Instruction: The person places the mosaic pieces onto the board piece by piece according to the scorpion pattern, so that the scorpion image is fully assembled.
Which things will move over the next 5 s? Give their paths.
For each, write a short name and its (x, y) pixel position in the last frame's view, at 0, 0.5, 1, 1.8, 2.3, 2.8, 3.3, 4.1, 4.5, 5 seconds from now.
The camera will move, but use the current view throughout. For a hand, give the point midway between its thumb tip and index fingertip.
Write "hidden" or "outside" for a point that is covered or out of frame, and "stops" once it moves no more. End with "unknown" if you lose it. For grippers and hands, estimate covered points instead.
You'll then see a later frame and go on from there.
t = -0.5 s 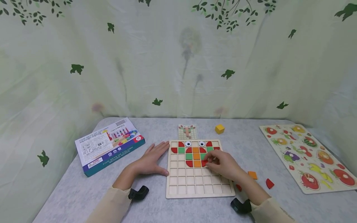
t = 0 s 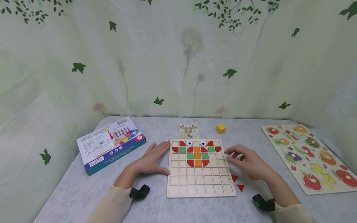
orange square tile: (254, 178) (254, 178) (254, 178) (251, 169) (247, 166) (234, 159) (219, 159) (202, 169) (200, 170) (199, 170)
right hand: (221, 157) (241, 165) (245, 172) (243, 169) (240, 166) (227, 160) (213, 161) (195, 170) stops

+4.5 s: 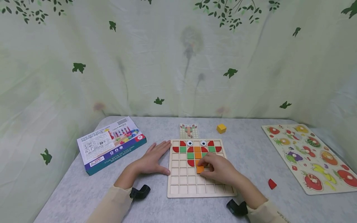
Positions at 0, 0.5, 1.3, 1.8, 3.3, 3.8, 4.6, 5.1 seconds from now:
right hand: (194, 171) (194, 172) (194, 172) (194, 172) (194, 172) (197, 169) (225, 164) (243, 166)

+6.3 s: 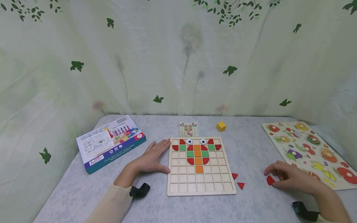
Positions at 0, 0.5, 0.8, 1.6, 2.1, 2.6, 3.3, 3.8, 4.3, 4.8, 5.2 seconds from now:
red quarter-circle tile: (271, 180) (267, 177) (256, 171) (216, 170) (203, 178) stops
right hand: (262, 178) (259, 176) (249, 171) (208, 171) (196, 178) (195, 177) (194, 179) (194, 178) (197, 173) (217, 165) (229, 170)

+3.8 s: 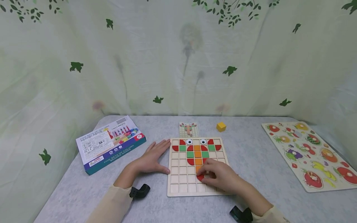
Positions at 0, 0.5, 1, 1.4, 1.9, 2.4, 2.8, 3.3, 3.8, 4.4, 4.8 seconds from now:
red triangle tile: (235, 176) (235, 176) (235, 176) (235, 176) (235, 176) (234, 175) (229, 169) (212, 168) (207, 170) stops
right hand: (194, 179) (197, 174) (217, 165) (229, 171) (227, 175) (227, 175) (221, 170) (205, 169) (201, 171) stops

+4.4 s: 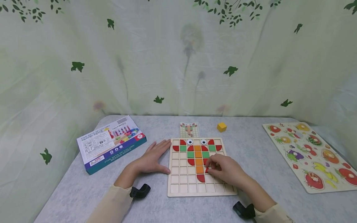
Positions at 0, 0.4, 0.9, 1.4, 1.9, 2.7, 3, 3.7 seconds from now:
red triangle tile: (242, 186) (242, 186) (242, 186) (242, 186) (242, 186) (240, 180) (239, 178) (230, 173)
right hand: (202, 170) (202, 170) (202, 170) (216, 169) (229, 174) (231, 180) (231, 178) (222, 173)

